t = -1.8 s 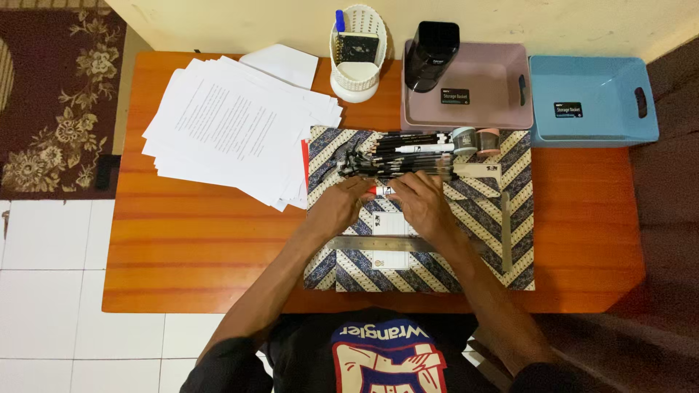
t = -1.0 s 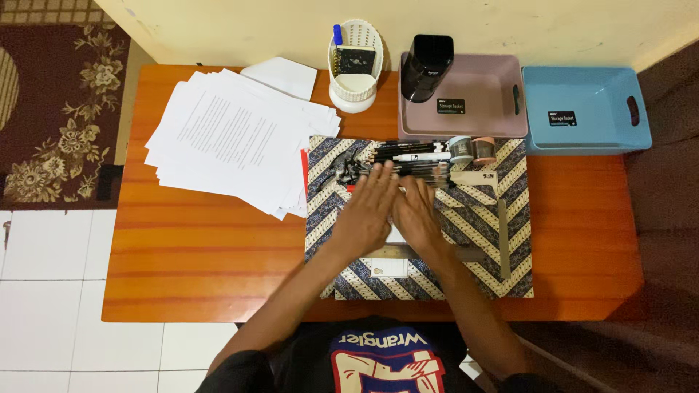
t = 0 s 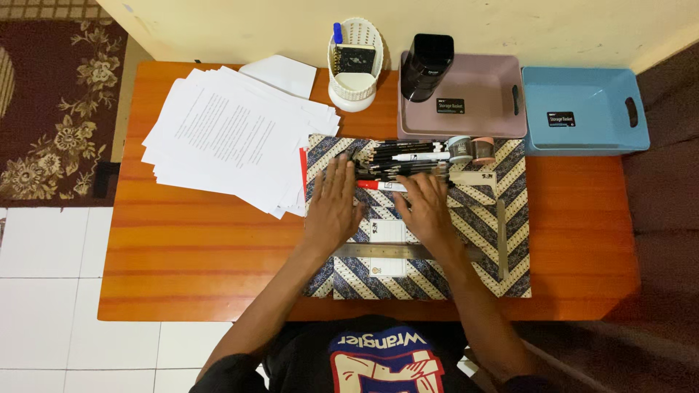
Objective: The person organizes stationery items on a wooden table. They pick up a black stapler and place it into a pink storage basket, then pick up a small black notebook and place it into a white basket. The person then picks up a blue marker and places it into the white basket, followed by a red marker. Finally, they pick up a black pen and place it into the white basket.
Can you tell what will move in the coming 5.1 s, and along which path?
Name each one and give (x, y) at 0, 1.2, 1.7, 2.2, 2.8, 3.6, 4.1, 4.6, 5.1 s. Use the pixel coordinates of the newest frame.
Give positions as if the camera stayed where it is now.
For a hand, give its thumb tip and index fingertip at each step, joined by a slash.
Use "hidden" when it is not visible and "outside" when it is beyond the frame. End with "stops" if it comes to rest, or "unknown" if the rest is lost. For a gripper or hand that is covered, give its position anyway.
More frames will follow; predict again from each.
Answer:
left hand: (363, 203)/(348, 162) (378, 210)/(369, 172) (366, 206)/(351, 167) (386, 213)/(383, 175) (366, 210)/(353, 170) (383, 215)/(377, 177) (365, 210)/(352, 171) (388, 213)/(380, 173) (376, 213)/(367, 174)

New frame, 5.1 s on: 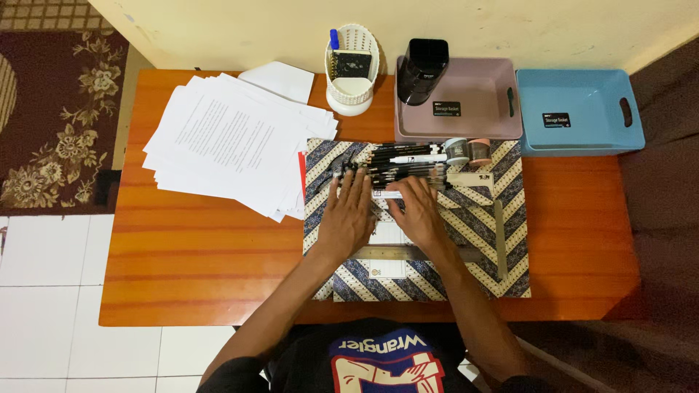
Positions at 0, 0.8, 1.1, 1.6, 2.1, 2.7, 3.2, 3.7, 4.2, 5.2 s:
left hand: (374, 215)/(365, 176) (368, 200)/(371, 191) (366, 201)/(371, 187) (376, 201)/(373, 184) (370, 207)/(372, 194) (375, 199)/(375, 186) (371, 201)/(371, 192) (378, 201)/(379, 186) stops
right hand: (389, 202)/(391, 188) (383, 210)/(385, 178) (379, 212)/(389, 175) (406, 204)/(431, 169) (375, 217)/(386, 177) (403, 208)/(424, 172) (374, 218)/(388, 176) (387, 215)/(403, 177) (387, 213)/(405, 173) (398, 211)/(420, 172)

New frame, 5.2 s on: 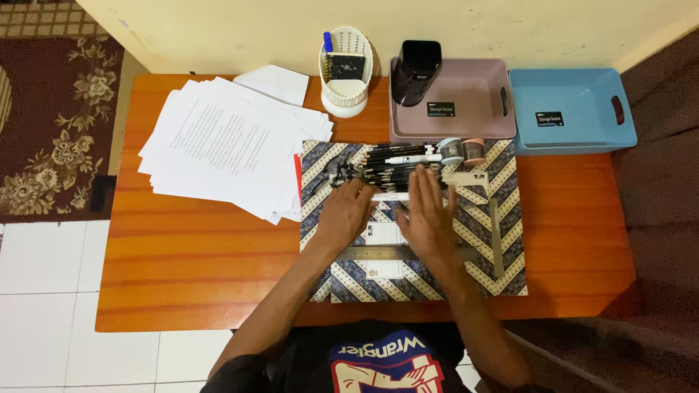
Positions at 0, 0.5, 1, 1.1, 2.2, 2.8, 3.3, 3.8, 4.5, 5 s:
white marker with red cap: (384, 196) (380, 196) (385, 195) (387, 194) (385, 192) (386, 192) (376, 192) (370, 127) outside (333, 14)
left hand: (377, 201)/(373, 188) (373, 201)/(372, 190) (375, 202)/(375, 189) (376, 201)/(375, 189) (382, 209)/(348, 158) (362, 191)/(368, 189) (368, 183)/(369, 168) (364, 130)/(369, 111) outside (332, 17)/(335, 5)
right hand: (395, 212)/(417, 173) (379, 219)/(388, 180) (408, 213)/(429, 166) (402, 214)/(423, 165) (401, 201)/(398, 188) (398, 205)/(399, 192) (383, 207)/(384, 194) (370, 140)/(372, 123) (344, 9)/outside (336, 33)/(337, 18)

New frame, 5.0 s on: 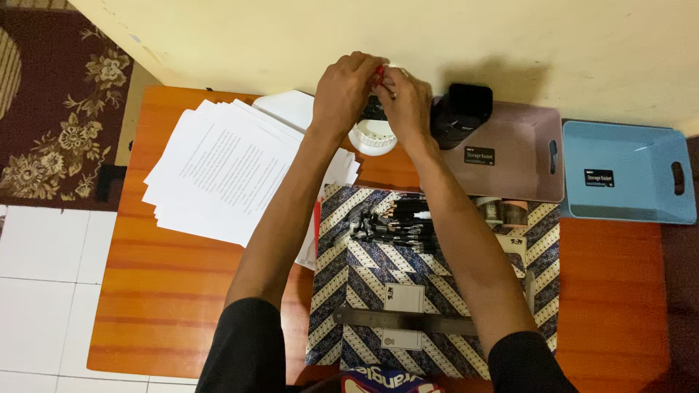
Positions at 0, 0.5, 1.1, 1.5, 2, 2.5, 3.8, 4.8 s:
white marker with red cap: (378, 77) (373, 87) (381, 116) stops
white marker with black cap: (429, 215) (429, 215) (431, 220) (431, 217) (435, 220) (413, 249) (400, 252) (396, 249)
left hand: (375, 74)/(381, 62) (367, 86)/(373, 74) (383, 251)/(383, 235) (389, 257)/(387, 242) (395, 254)/(392, 239) (392, 274)/(392, 256) (392, 278)/(391, 260) (386, 281)/(393, 253)
right hand: (377, 88)/(381, 72) (381, 94)/(383, 77) (444, 239)/(443, 223) (442, 235)/(441, 222) (449, 244)/(452, 230) (430, 275)/(434, 261) (410, 275)/(410, 260) (406, 277)/(406, 260)

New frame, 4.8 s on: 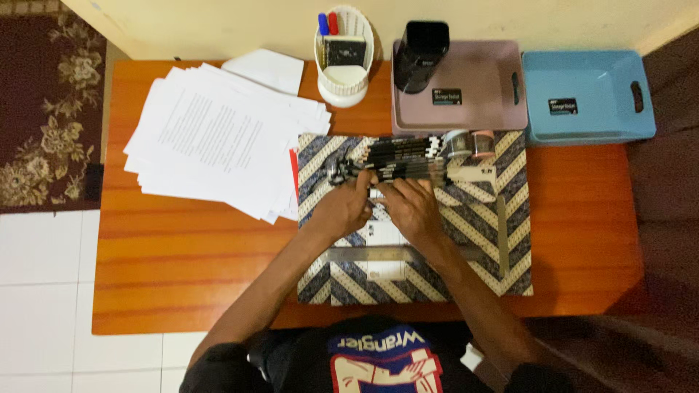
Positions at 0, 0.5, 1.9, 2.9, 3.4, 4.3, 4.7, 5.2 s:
white marker with black cap: (378, 193) (387, 190) stops
left hand: (367, 211)/(369, 182) (369, 201)/(369, 178) (355, 205)/(344, 166) (365, 210)/(355, 168) (387, 211)/(385, 173) (358, 199)/(344, 161) (391, 211)/(389, 172) (371, 207)/(361, 169)
right hand: (384, 204)/(381, 188) (390, 199)/(396, 183) (394, 200)/(401, 189) (393, 197)/(398, 182) (392, 199)/(395, 187) (397, 195)/(403, 180) (400, 193)/(396, 180) (396, 197)/(400, 184)

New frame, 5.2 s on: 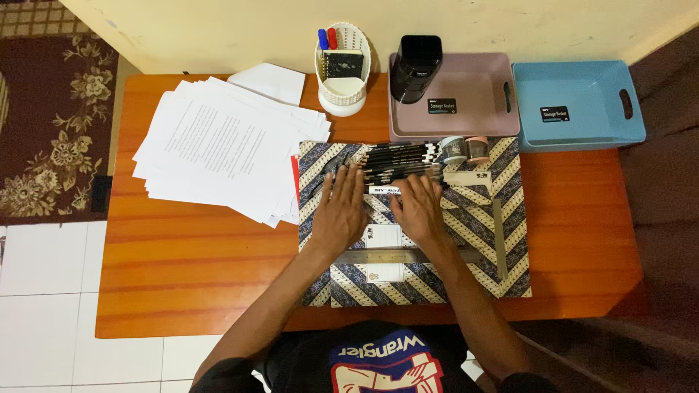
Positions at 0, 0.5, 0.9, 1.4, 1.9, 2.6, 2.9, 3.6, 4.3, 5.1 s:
left hand: (368, 207)/(357, 170) (382, 208)/(374, 169) (381, 208)/(379, 172) (373, 198)/(365, 167) (366, 199)/(367, 187) stops
right hand: (392, 198)/(396, 185) (392, 197)/(394, 184) (397, 194)/(393, 182) (395, 195)/(396, 181) (377, 206)/(380, 170) (398, 198)/(418, 162) (375, 211)/(385, 169) (395, 207)/(412, 170) (374, 213)/(383, 174) (388, 211)/(405, 174)

